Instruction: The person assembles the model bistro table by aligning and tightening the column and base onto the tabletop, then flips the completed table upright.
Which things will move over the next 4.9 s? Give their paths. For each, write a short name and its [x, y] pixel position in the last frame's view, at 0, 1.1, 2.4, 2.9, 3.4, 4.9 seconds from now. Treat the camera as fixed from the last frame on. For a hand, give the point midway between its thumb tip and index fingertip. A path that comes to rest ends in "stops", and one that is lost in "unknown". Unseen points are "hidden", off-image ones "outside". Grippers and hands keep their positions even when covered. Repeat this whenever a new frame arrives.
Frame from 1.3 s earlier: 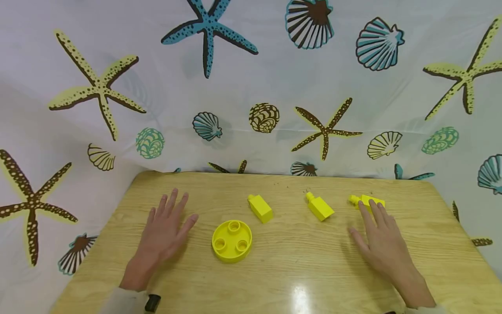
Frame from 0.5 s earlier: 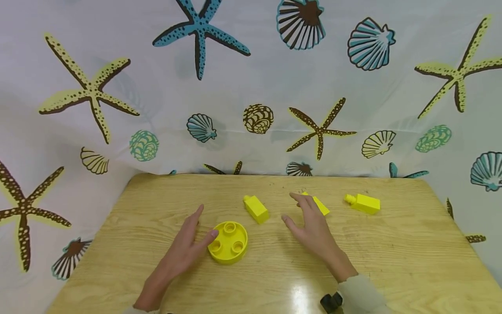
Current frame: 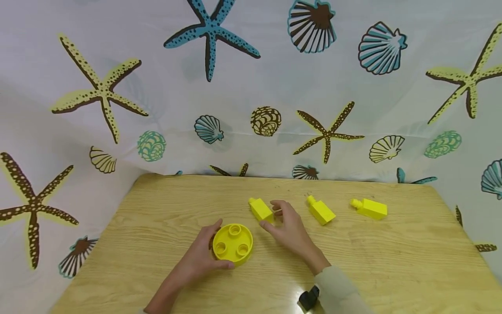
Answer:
round yellow top with three sockets: [233, 244] [252, 237] [267, 236] stops
yellow square leg with threaded tip: [261, 211] [278, 209] [286, 230] [283, 235] [282, 237] [277, 240]
left hand: [218, 231] [238, 227] [249, 226] stops
right hand: [251, 206] [265, 202] [270, 217] [268, 222] [267, 224] [263, 226]

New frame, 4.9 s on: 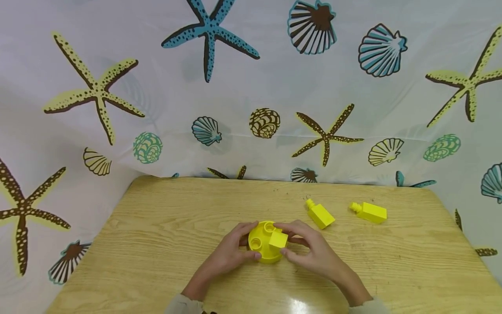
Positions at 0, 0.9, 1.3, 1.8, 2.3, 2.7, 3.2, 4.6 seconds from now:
right hand: [262, 230] [261, 228] [258, 224] [257, 224] [266, 223] [265, 223] [274, 227] [266, 232]

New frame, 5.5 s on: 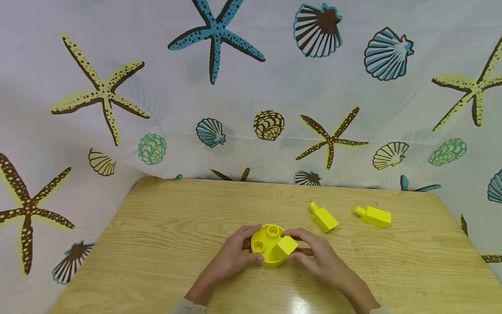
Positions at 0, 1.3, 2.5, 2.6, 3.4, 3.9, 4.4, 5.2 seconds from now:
round yellow top with three sockets: [270, 245] [270, 244] [275, 234] [276, 233] [274, 233] [276, 237] stops
yellow square leg with threaded tip: [284, 249] [284, 248] [270, 239] [267, 238] [259, 232] stops
yellow square leg with threaded tip: [324, 218] [323, 218] [320, 221] [319, 220] [305, 218] [299, 223] [296, 231] [291, 234]
left hand: [249, 231] [274, 236] [261, 229] [258, 227] [246, 220] [249, 222] stops
right hand: [268, 236] [304, 209] [304, 209] [303, 209] [294, 214] [288, 215] [282, 219] [276, 223]

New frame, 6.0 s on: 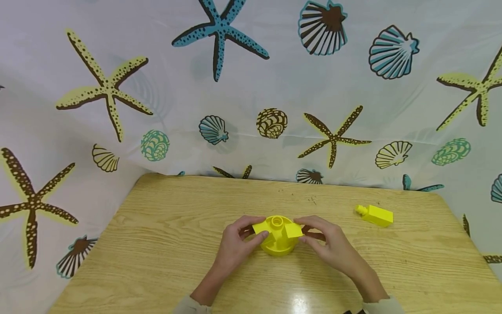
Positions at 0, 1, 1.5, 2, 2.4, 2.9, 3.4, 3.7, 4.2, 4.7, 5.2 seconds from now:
right hand: [279, 222] [269, 223] [273, 221] [269, 218] [277, 216] [279, 219] [281, 225] [276, 225] [274, 225] [274, 225] [278, 222]

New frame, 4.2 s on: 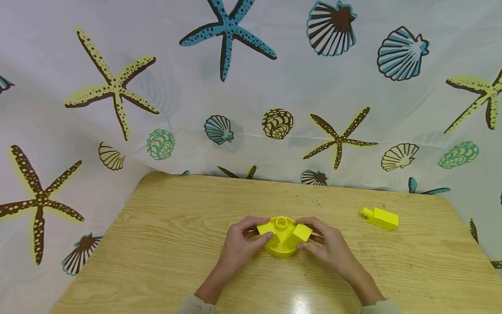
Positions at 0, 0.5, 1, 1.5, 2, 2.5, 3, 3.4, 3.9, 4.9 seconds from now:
yellow square leg with threaded tip: [268, 232] [268, 232] [268, 232] [266, 231] [266, 230] [264, 225] [273, 211] [273, 210] [281, 209] [284, 211]
yellow square leg with threaded tip: [298, 235] [298, 236] [297, 235] [301, 235] [302, 234] [297, 236] [282, 239] [280, 238] [273, 234] [271, 232]
yellow square leg with threaded tip: [383, 218] [383, 218] [383, 218] [383, 218] [383, 218] [382, 217] [375, 216] [365, 213] [351, 217] [331, 220]
left hand: [257, 220] [257, 220] [258, 220] [283, 230] [288, 225] [283, 227] [271, 227] [272, 227] [263, 224] [259, 220]
right hand: [279, 226] [279, 226] [283, 222] [327, 212] [352, 206] [356, 210] [350, 210] [341, 205] [331, 207] [316, 216]

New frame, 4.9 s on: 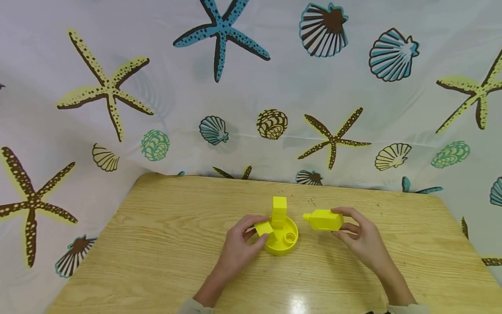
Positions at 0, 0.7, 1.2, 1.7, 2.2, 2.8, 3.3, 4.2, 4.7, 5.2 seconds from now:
yellow square leg with threaded tip: [325, 220] [309, 227] [303, 231] [301, 232] [299, 233] [297, 235] [296, 235] [291, 236] stops
right hand: [311, 216] [296, 217] [288, 219] [284, 221] [282, 221] [280, 223] [282, 223] [273, 225] stops

